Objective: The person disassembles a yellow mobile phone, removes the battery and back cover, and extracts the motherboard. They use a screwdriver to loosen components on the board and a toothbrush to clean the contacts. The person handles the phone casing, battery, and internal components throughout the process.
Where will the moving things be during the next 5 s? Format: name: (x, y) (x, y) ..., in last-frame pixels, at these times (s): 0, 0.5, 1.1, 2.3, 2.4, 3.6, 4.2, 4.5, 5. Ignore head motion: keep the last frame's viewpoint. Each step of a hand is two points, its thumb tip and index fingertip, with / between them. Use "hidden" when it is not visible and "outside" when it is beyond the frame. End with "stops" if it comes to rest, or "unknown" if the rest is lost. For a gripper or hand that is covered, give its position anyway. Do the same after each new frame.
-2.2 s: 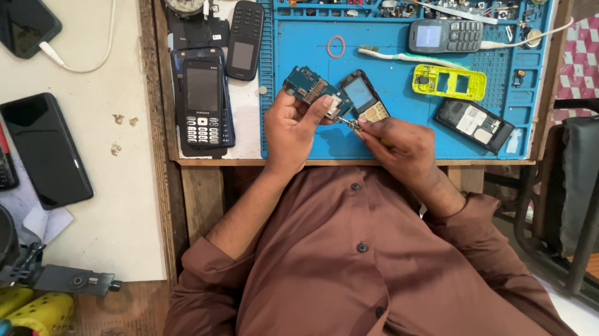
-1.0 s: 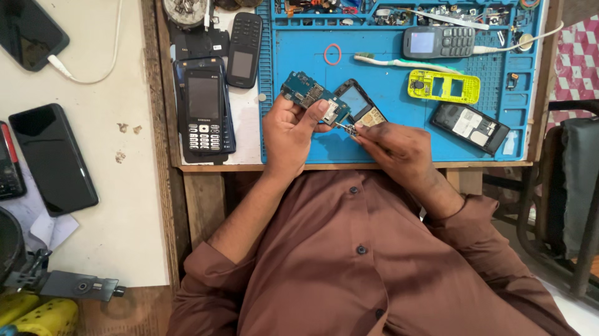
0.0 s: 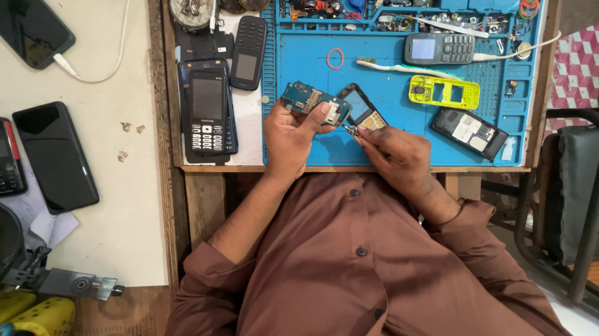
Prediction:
blue-green phone circuit board: (316, 104) (316, 104) (315, 102) (309, 99) stops
left hand: (324, 105)/(322, 101) (324, 105)/(321, 100) (323, 104)/(320, 98) (317, 101)/(314, 95) (317, 101)/(313, 95) (317, 95)/(312, 90) (317, 99)/(310, 93) stops

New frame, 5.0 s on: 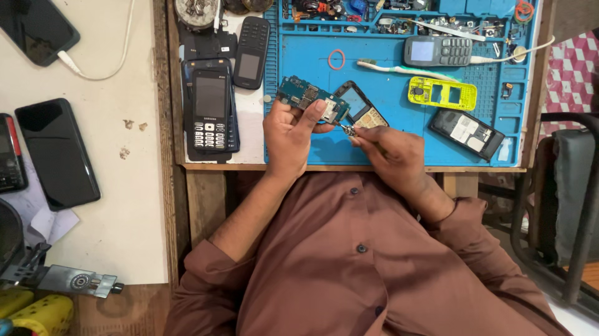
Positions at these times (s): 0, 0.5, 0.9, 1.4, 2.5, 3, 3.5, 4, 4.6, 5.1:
blue-green phone circuit board: (313, 100) (313, 99) (312, 99) (313, 100) (314, 101) (315, 106) (321, 107) (321, 107) (323, 123) (326, 127)
left hand: (319, 104)/(316, 95) (319, 101)/(316, 95) (322, 103)/(318, 99) (321, 103)/(318, 100) (325, 104)/(314, 83) (326, 106)/(308, 69) (331, 111)/(299, 65) (332, 118)/(301, 75) (327, 122)/(320, 112) (330, 122)/(326, 120)
right hand: (355, 139)/(358, 130) (360, 136)/(356, 131) (353, 133)/(361, 132) (354, 135)/(362, 133) (356, 138)/(362, 132) (362, 138)/(371, 131) (360, 149)/(368, 137) (350, 144)/(355, 136) (361, 152)/(363, 145) (355, 157)/(355, 149)

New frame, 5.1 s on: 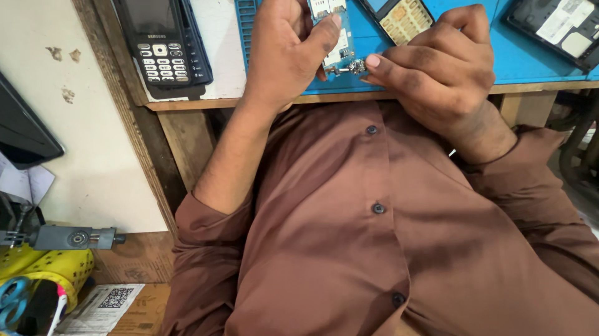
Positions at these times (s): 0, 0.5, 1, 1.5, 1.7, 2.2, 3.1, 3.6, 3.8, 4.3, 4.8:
blue-green phone circuit board: (330, 26) (332, 27) (330, 21) outside outside stops
yellow and black screwdriver: (400, 65) (397, 62) (405, 61) (415, 48) (414, 46) (408, 46) (408, 49) stops
left hand: (337, 17)/(330, 13) (342, 19)/(337, 17) (333, 11)/(324, 1) (332, 4)/outside outside (327, 4)/outside outside outside outside outside outside
right hand: (373, 76)/(373, 64) (371, 71)/(374, 60) (375, 69)/(379, 58) (381, 51)/(390, 38) (386, 44)/(388, 33) (380, 44)/(380, 35) (381, 39)/(389, 33) (381, 42)/(386, 32) (382, 41)/(387, 31) (378, 43)/(385, 32) (378, 46)/(383, 34)

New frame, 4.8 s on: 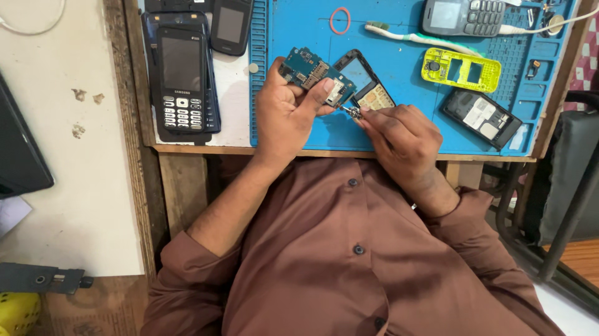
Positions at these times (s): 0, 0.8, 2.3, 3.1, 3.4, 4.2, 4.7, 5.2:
blue-green phone circuit board: (317, 77) (317, 76) (314, 73) (315, 62) (315, 56) (323, 68) (324, 63) (320, 63)
yellow and black screwdriver: (380, 126) (378, 130) (377, 129) (377, 120) (388, 116) (429, 88) (410, 94) (411, 94)
left hand: (329, 80)/(309, 55) (330, 79)/(314, 57) (325, 72)/(314, 55) (327, 66)/(314, 57) (323, 60)/(315, 48) (336, 101)/(326, 65) (340, 98)/(325, 52) (334, 95)/(321, 58)
right hand: (361, 121)/(366, 113) (360, 120)/(364, 114) (358, 118)/(364, 111) (361, 119)/(369, 111) (377, 116)/(384, 107) (420, 94)/(424, 76) (405, 93)/(407, 75) (406, 95)/(413, 82)

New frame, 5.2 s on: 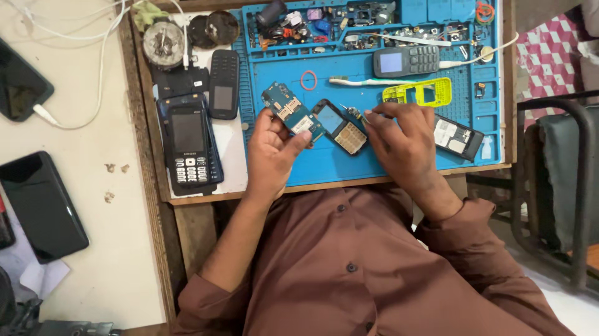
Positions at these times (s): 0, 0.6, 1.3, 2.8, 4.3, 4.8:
blue-green phone circuit board: (293, 112) (279, 116) (283, 127) (286, 127) (297, 129) (298, 130)
white and green toothbrush: (376, 82) (376, 82) (381, 83) (381, 88) (354, 162) (357, 163)
left hand: (308, 134)/(293, 108) (288, 123)/(280, 116) (289, 128)/(280, 121) (291, 126)/(286, 122) (307, 131)/(296, 102) (306, 131)/(295, 101)
right hand: (367, 126)/(368, 115) (352, 142)/(357, 119) (367, 97)/(366, 88) (360, 88)/(356, 93) (323, 166)/(318, 157) (323, 168)/(320, 158)

